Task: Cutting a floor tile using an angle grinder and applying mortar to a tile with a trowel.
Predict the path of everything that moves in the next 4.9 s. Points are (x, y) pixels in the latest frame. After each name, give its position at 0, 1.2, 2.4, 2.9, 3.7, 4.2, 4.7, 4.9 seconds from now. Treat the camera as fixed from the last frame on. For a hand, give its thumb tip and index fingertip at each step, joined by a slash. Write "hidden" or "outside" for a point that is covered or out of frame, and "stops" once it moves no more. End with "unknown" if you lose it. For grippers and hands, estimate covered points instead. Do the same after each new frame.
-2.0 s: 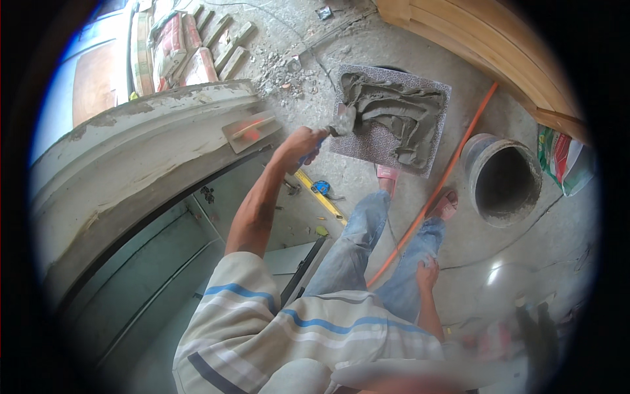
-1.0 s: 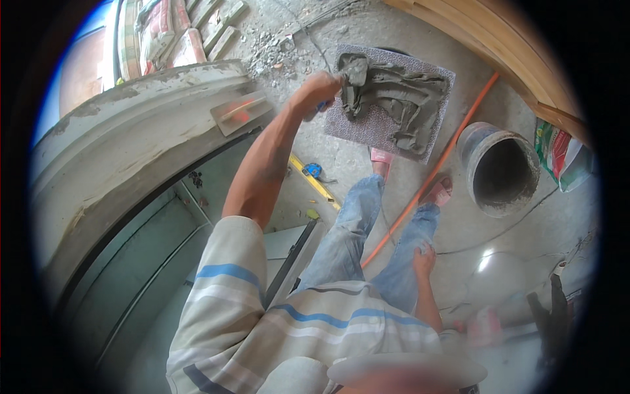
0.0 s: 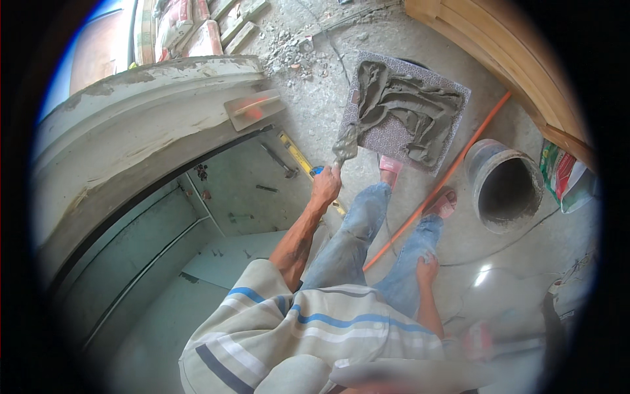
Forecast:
pointed trowel with blue handle: (344, 150) (353, 165) (333, 114) (331, 105) (355, 137) (372, 137) (393, 97) (371, 144)
left hand: (337, 166)/(332, 177) (367, 175)/(367, 186) (317, 137)/(307, 134) (313, 121)/(302, 119) (340, 142)/(331, 160) (355, 138)/(339, 154) (372, 107)/(362, 117) (354, 151)/(347, 152)

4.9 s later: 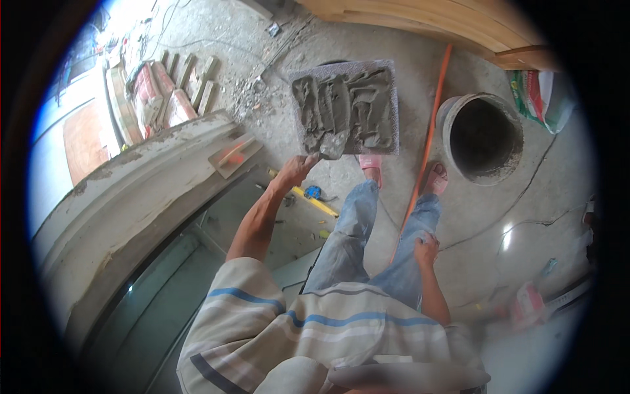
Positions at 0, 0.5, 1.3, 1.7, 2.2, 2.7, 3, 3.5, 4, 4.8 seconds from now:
pointed trowel with blue handle: (328, 149) (314, 118) (335, 158) (334, 154) (310, 150) (335, 162) (345, 162) (348, 158) (473, 169) (492, 151)
left hand: (313, 160)/(310, 163) (321, 127)/(324, 121) (328, 168)/(315, 176) (342, 174)/(335, 179) (310, 168)/(308, 180) (338, 189)/(341, 199) (349, 184)/(347, 193) (348, 180)/(346, 191) (465, 192)/(460, 189) (285, 133)/(289, 130)
right hand: (419, 239)/(424, 232) (421, 242)/(427, 234) (423, 239)/(429, 232) (428, 237)/(433, 230) (429, 236)/(434, 230) (433, 236)/(438, 230) (436, 233)/(442, 226) (438, 226)/(443, 220) (451, 233)/(453, 227) (410, 109)/(409, 111)

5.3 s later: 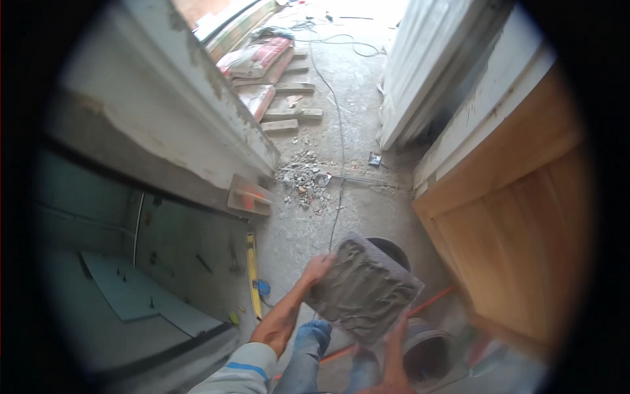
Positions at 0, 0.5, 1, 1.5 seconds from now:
square tile coated with mortar: (365, 290) (228, 369) (149, 319) (159, 293)
left hand: (334, 259)/(333, 258) (174, 366)/(198, 353) (161, 379)/(171, 357) (153, 369)/(151, 341)
right hand: (410, 313)/(401, 308) (283, 335)/(260, 325) (116, 237)/(110, 248) (88, 208)/(78, 230)

